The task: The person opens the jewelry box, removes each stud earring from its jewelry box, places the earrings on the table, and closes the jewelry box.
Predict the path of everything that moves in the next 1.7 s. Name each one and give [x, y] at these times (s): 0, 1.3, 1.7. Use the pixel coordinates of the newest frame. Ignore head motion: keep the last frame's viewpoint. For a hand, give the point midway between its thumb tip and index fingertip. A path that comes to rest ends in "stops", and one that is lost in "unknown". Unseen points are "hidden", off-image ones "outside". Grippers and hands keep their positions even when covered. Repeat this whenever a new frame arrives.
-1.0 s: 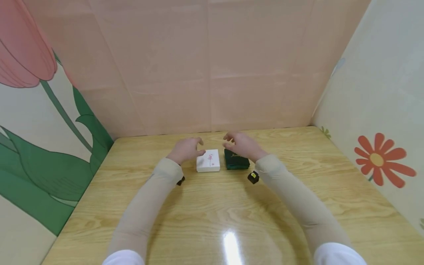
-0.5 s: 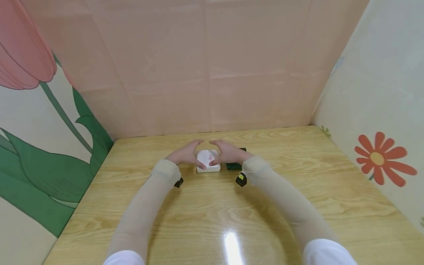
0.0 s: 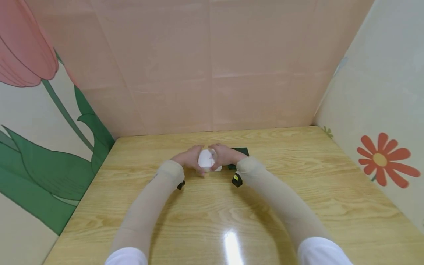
white box lid with pink print: [207, 159] [216, 134] hidden
white jewelry box base with black insert: [209, 169] [216, 145] hidden
left hand: [213, 159] [216, 136] unknown
right hand: [217, 158] [226, 136] unknown

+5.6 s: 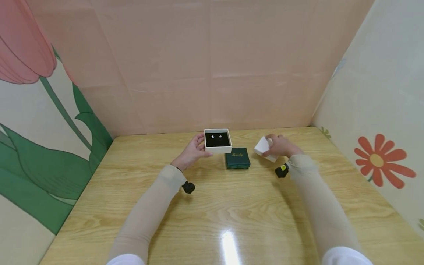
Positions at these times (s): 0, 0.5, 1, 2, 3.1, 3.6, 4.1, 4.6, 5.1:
white box lid with pink print: [265, 149] [262, 155] stops
white jewelry box base with black insert: [217, 141] [217, 140] [216, 140] [215, 139] [211, 158] stops
small silver stud earring: [221, 137] [220, 136] [219, 135] [218, 135] [213, 155] stops
left hand: [217, 144] [217, 143] [216, 143] [214, 142] [211, 159] [210, 159] [211, 159] [209, 163] [209, 163]
right hand: [272, 146] [270, 152] [267, 150] [248, 139] [246, 143] stops

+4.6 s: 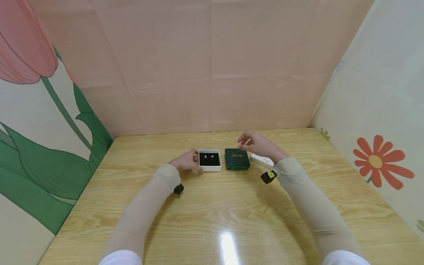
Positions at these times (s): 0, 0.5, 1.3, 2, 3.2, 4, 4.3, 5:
right hand: [246, 145] [245, 146] [223, 146] [218, 155] stops

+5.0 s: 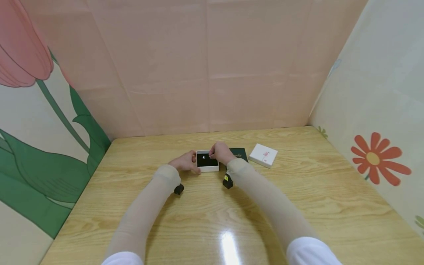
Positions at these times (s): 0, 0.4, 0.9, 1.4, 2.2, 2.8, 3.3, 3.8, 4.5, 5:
small silver stud earring: [210, 156] [210, 156] [210, 156] [210, 156] [210, 156] [210, 155] [210, 155] [209, 152] [217, 148] [221, 160]
right hand: [218, 157] [218, 157] [217, 158] [217, 158] [217, 158] [217, 158] [217, 158] [217, 153] [225, 148] [229, 162]

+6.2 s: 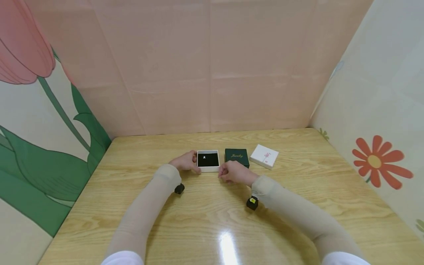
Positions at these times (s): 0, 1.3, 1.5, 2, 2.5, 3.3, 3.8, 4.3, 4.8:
right hand: [228, 179] [224, 165] [220, 154] [215, 137] [208, 146] [211, 157] [212, 159] stops

